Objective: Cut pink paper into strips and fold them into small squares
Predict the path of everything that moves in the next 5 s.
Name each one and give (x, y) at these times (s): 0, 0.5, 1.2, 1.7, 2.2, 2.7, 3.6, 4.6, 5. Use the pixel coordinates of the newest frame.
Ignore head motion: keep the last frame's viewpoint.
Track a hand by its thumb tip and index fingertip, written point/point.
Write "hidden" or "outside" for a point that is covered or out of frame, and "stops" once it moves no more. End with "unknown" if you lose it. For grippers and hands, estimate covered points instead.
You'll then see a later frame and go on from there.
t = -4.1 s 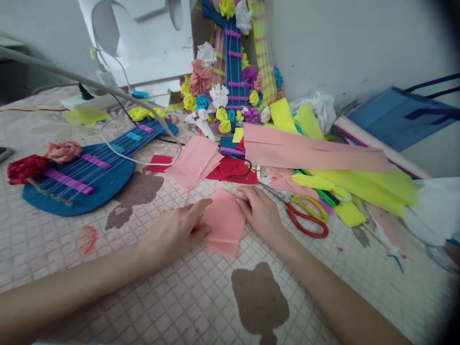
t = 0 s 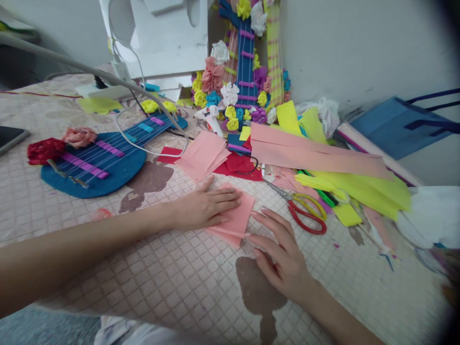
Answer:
right hand: (260, 249)/(248, 239) (251, 254)/(242, 241) (246, 259)/(240, 239) (249, 275)/(239, 244) (263, 250)/(251, 228) (254, 262)/(243, 240) (248, 267)/(231, 240) (242, 263)/(231, 233) (246, 236)/(245, 238)

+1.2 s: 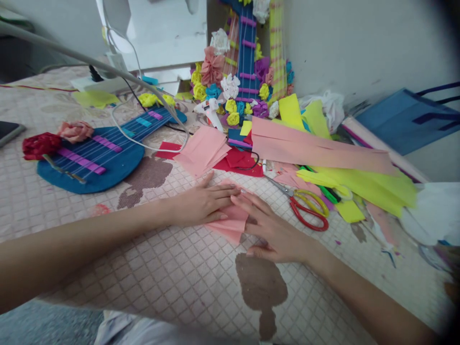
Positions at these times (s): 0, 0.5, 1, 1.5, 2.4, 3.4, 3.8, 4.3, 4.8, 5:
right hand: (246, 256)/(240, 236) (249, 272)/(239, 240) (263, 247)/(251, 224) (254, 259)/(243, 237) (248, 264)/(231, 236) (242, 260)/(231, 230) (246, 233)/(245, 235) (252, 248)/(249, 246) (235, 261)/(227, 233) (244, 264)/(234, 237)

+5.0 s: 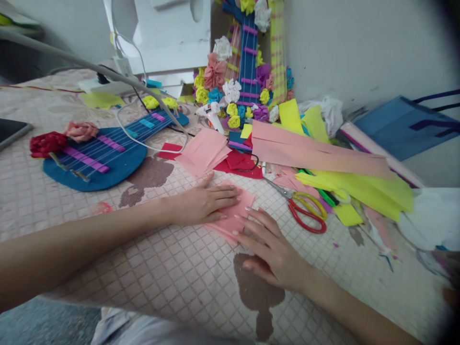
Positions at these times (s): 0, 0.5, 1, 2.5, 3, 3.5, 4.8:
left hand: (228, 218)/(242, 203) (229, 218)/(241, 203) (227, 219)/(239, 205) (227, 219)/(241, 203) (228, 219)/(242, 203) (225, 232)/(243, 200) (221, 225)/(221, 224)
right hand: (242, 264)/(233, 237) (237, 270)/(225, 237) (231, 268)/(220, 230) (241, 280)/(231, 237) (237, 274)/(226, 236) (238, 270)/(229, 237) (251, 268)/(239, 247)

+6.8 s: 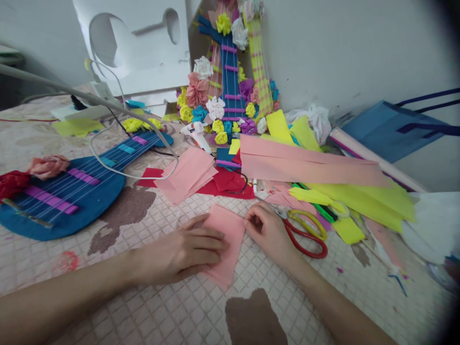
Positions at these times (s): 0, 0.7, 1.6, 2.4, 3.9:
left hand: (213, 267)/(227, 269) (212, 266)/(233, 255) (214, 266)/(235, 250) (209, 269)/(234, 255) outside/(199, 277)
right hand: (250, 221)/(249, 225) (250, 222)/(249, 226) (259, 222)/(253, 213) (231, 256)/(232, 215) (230, 256)/(223, 222)

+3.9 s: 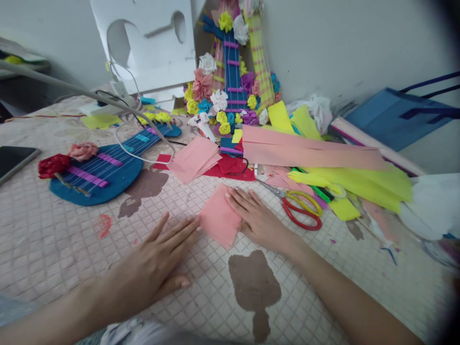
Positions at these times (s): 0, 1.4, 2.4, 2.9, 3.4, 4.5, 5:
folded pink paper sheet: (221, 217) (224, 211) (239, 174) (216, 226) (223, 202) (217, 205) (214, 203)
left hand: (192, 282)/(206, 233) (217, 289)/(242, 247) (227, 182)/(225, 173) (223, 198)/(218, 201) (221, 183)/(220, 183) (220, 185)/(218, 189) (219, 193)/(222, 191)
right hand: (232, 224)/(226, 197) (259, 194)/(251, 186) (260, 179)/(258, 177) (246, 202)/(233, 202) (242, 195)/(241, 200) (234, 197)/(230, 198) (235, 196)/(231, 197)

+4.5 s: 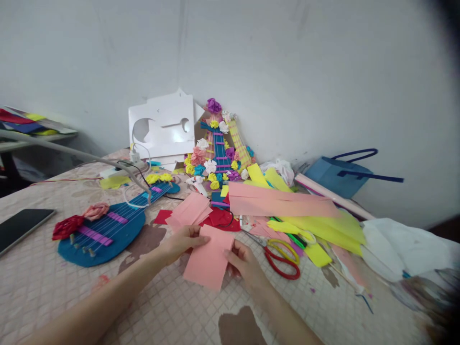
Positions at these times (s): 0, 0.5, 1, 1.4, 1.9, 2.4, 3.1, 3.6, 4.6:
folded pink paper sheet: (209, 258) (207, 256) (205, 258) (201, 251) (202, 258) (202, 270) (206, 268) (203, 272) (189, 243)
scissors with red and yellow handles: (270, 249) (270, 249) (270, 249) (269, 249) (278, 252) (253, 247) (240, 253) (238, 256) (239, 279)
left hand: (212, 239)/(210, 241) (211, 246)/(213, 244) (211, 251)/(212, 245) (209, 247)/(207, 242) (208, 255)/(211, 247) (210, 264)/(215, 255) (206, 258)/(206, 251) (204, 273)/(208, 269) (194, 239)/(195, 232)
right hand: (223, 250)/(220, 250) (224, 248)/(221, 249) (225, 252)/(223, 252) (278, 257)/(279, 247) (283, 260)/(286, 255) (244, 249)/(247, 246) (228, 259)/(235, 253) (225, 264)/(233, 257) (251, 264)/(224, 283)

